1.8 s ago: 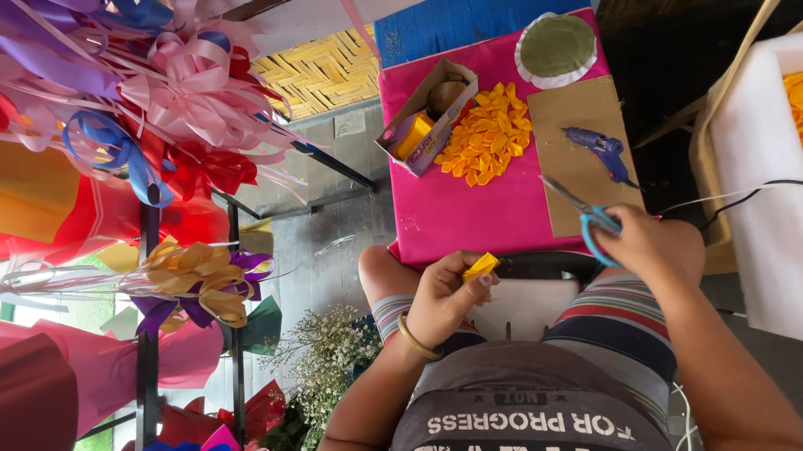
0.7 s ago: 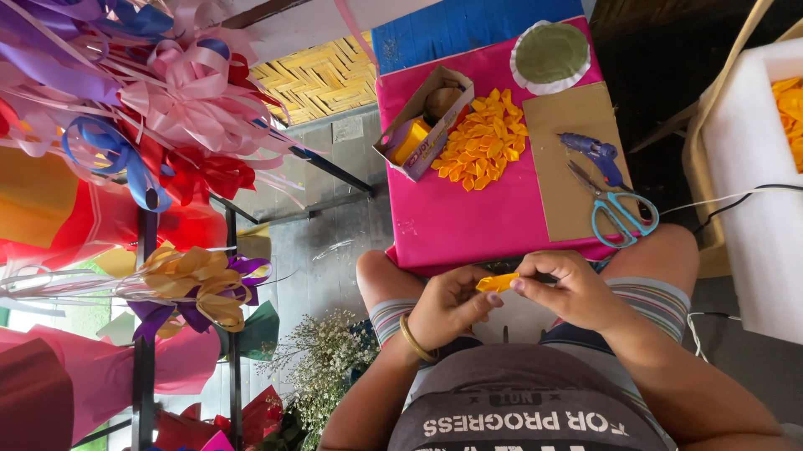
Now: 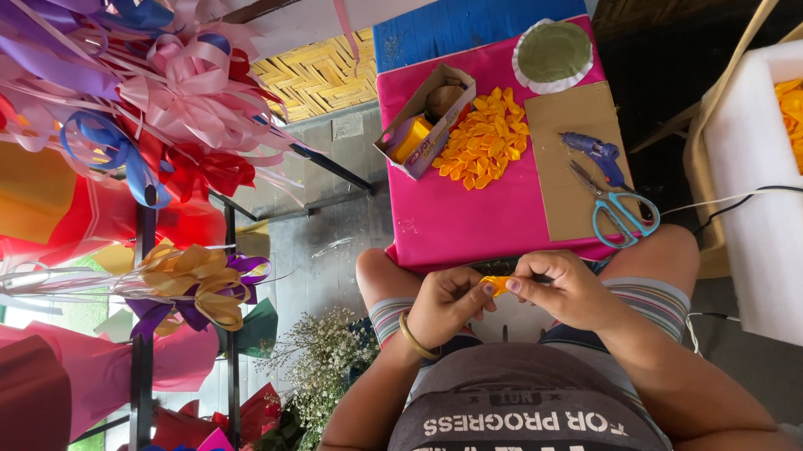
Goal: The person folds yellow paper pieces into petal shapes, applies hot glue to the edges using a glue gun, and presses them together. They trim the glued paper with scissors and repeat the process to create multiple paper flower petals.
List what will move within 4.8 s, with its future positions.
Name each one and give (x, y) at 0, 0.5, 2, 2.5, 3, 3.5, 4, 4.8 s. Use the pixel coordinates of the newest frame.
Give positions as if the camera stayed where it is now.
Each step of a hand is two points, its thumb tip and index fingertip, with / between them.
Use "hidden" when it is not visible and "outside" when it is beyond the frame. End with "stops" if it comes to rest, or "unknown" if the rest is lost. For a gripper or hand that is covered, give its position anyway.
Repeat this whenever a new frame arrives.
yellow paper piece: hidden hidden (420, 138) (417, 131) (467, 269) (480, 272) (489, 268) (488, 287)
left hand: (490, 287)/(491, 299) (484, 277)/(485, 285) (401, 266)/(374, 256) (399, 265)/(374, 257) (461, 251)/(468, 239) (484, 275)/(487, 267) (470, 256)/(482, 263) (477, 273)/(487, 279)
right hand: (507, 279)/(518, 302) (497, 275)/(492, 267) (419, 129)/(429, 113) (426, 133)/(435, 131) (478, 256)/(473, 244) (505, 259)/(485, 265) (520, 268)/(493, 239) (491, 270)/(490, 264)

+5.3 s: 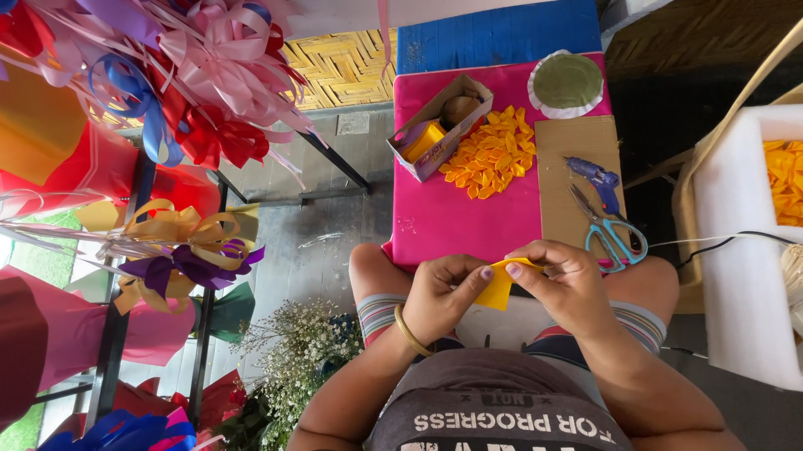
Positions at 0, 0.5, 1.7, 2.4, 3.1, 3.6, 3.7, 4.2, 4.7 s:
yellow paper piece: (499, 282) (501, 281) (493, 269) (500, 275) (507, 320) (503, 259) (504, 258) (504, 270) (498, 273)
left hand: (489, 267)/(497, 273) (493, 271)/(497, 269) (488, 253)/(495, 254) (486, 258)/(498, 268) (487, 311)/(487, 314) (494, 269)/(498, 281) (497, 274)/(498, 262) (496, 272)/(492, 259) (478, 272)/(484, 267)
right hand: (506, 268)/(505, 259) (507, 266)/(504, 258) (488, 287)/(485, 250) (501, 262)/(501, 261) (493, 308)/(496, 309) (507, 272)/(511, 279) (508, 272)/(514, 281) (509, 275)/(518, 293) (553, 234)/(564, 237)

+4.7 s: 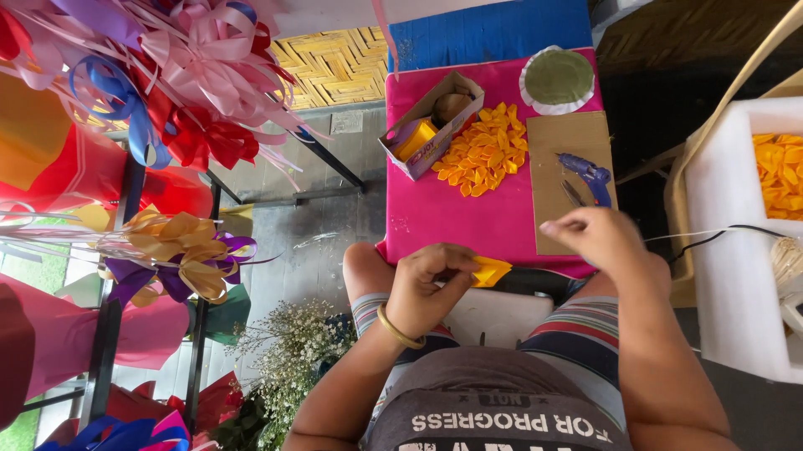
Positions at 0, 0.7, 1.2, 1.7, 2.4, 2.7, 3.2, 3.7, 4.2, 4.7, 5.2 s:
blue hot glue gun: (588, 173) (614, 150) (582, 287) (578, 287) (585, 285) (586, 283) (610, 157) (589, 161) stops
yellow paper piece: (491, 271) (488, 271) (491, 268) (489, 267) (484, 260) (482, 259) (479, 262) (479, 260) (497, 262) (493, 281) (493, 289)
left hand: (470, 270)/(476, 265) (473, 273)/(475, 267) (476, 269)/(482, 263) (475, 269)/(481, 266) (468, 266)/(471, 264) (465, 263)/(469, 263) (471, 267)/(450, 239) (475, 259)/(456, 225) (495, 264)/(476, 232) (491, 261)/(491, 258) (491, 268)/(491, 267)
right hand: (546, 230)/(557, 233) (604, 165)/(601, 163) (575, 304)/(581, 281) (568, 303)/(582, 283) (577, 302)/(587, 284) (577, 300)/(592, 283) (608, 175)/(607, 169) (578, 172)/(614, 152) (501, 263)/(503, 254) (497, 273)/(499, 269) (495, 276)/(496, 280)

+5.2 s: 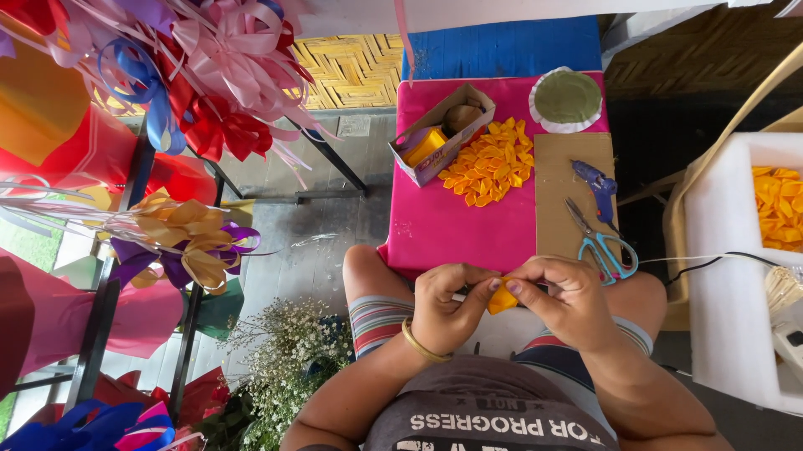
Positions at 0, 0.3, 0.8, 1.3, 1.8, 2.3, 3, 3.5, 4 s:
blue hot glue gun: (597, 182) (597, 182) (597, 182) (594, 182) (684, 213) (624, 246) (577, 294) (578, 294) (602, 218)
yellow paper piece: (502, 297) (503, 287) (492, 276) (482, 256) (487, 263) (485, 265) (475, 255) (476, 254) (463, 250)
left hand: (501, 276)/(502, 274) (500, 275)/(500, 269) (488, 272)/(492, 248) (479, 253)/(482, 253) (486, 268)/(485, 262) (481, 269)/(484, 268) (471, 260)/(477, 249) (472, 258)/(478, 248) (458, 253)/(464, 247)
right hand: (504, 284)/(505, 288) (499, 296)/(502, 263) (510, 285)/(506, 272) (579, 202)/(605, 201) (660, 223)/(645, 216) (613, 270)/(584, 249) (565, 314)/(579, 299) (564, 314)/(579, 301) (596, 233)/(601, 231)

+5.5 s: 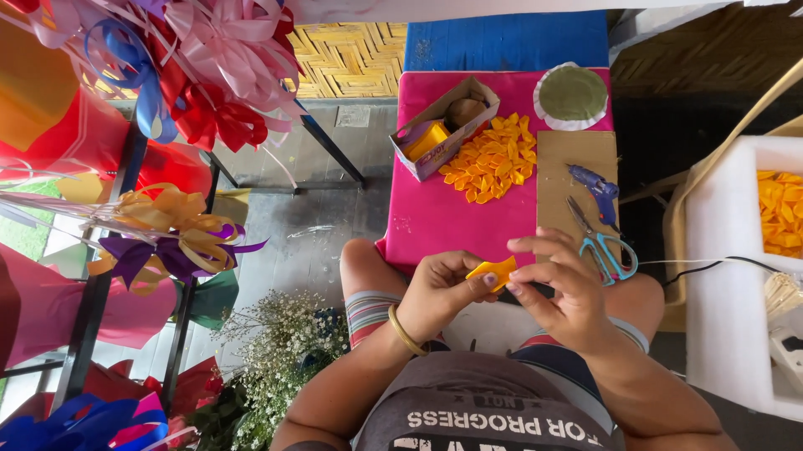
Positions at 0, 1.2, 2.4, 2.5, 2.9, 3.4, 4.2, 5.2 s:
blue hot glue gun: (596, 185) (596, 185) (628, 278) (612, 301) (593, 297) (594, 298) (649, 187) (605, 183)
yellow paper piece: (493, 272) (497, 276) (488, 257) (489, 257) (485, 258) (487, 259) (470, 255) (496, 276)
left hand: (499, 280)/(499, 274) (500, 283)/(495, 275) (487, 261)/(483, 260) (487, 262)/(485, 259) (484, 263)/(481, 260) (488, 265)/(484, 261) (469, 259)/(467, 253) (498, 278)/(498, 266)
right hand: (507, 284)/(509, 280) (506, 281)/(514, 287) (612, 302)/(617, 268) (594, 317)/(594, 292) (581, 315)/(589, 294) (579, 315)/(591, 297) (635, 199)/(630, 193) (511, 293)/(510, 262)

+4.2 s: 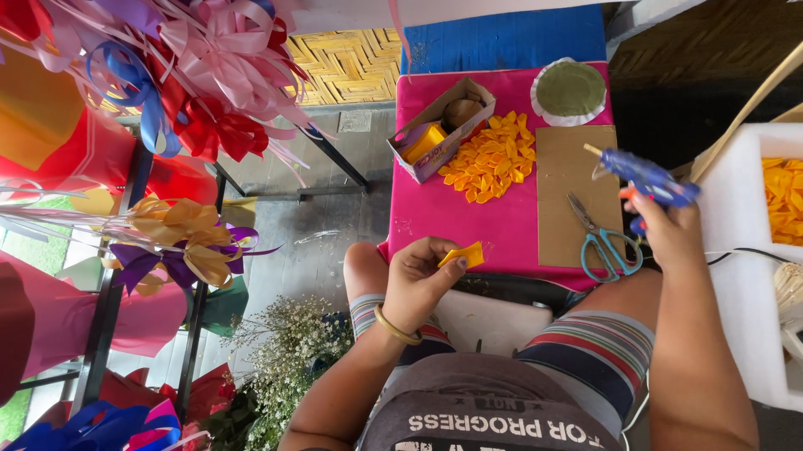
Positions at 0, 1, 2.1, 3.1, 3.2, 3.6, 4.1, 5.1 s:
blue-handled scissors: (597, 236) (597, 236) (597, 236) (597, 236) (597, 236) (597, 236) (594, 236) (521, 314)
blue hot glue gun: (646, 180) (600, 179) stops
yellow paper piece: (465, 256) (492, 276) (493, 287) (493, 292) (487, 296) (479, 269) (484, 271) (476, 274)
left hand: (464, 260)/(463, 254) (494, 278)/(493, 266) (487, 287)/(489, 271) (491, 298)/(489, 294) (499, 302)/(497, 295) (479, 271)/(484, 270) (491, 276)/(495, 274) (490, 274)/(488, 283)
right hand: (635, 193)/(629, 187) (507, 292)/(505, 261) (498, 285)/(508, 300) (505, 290)/(515, 312) (498, 294)/(508, 314) (580, 217)/(564, 215) (593, 245)/(615, 234) (526, 352)/(501, 313)

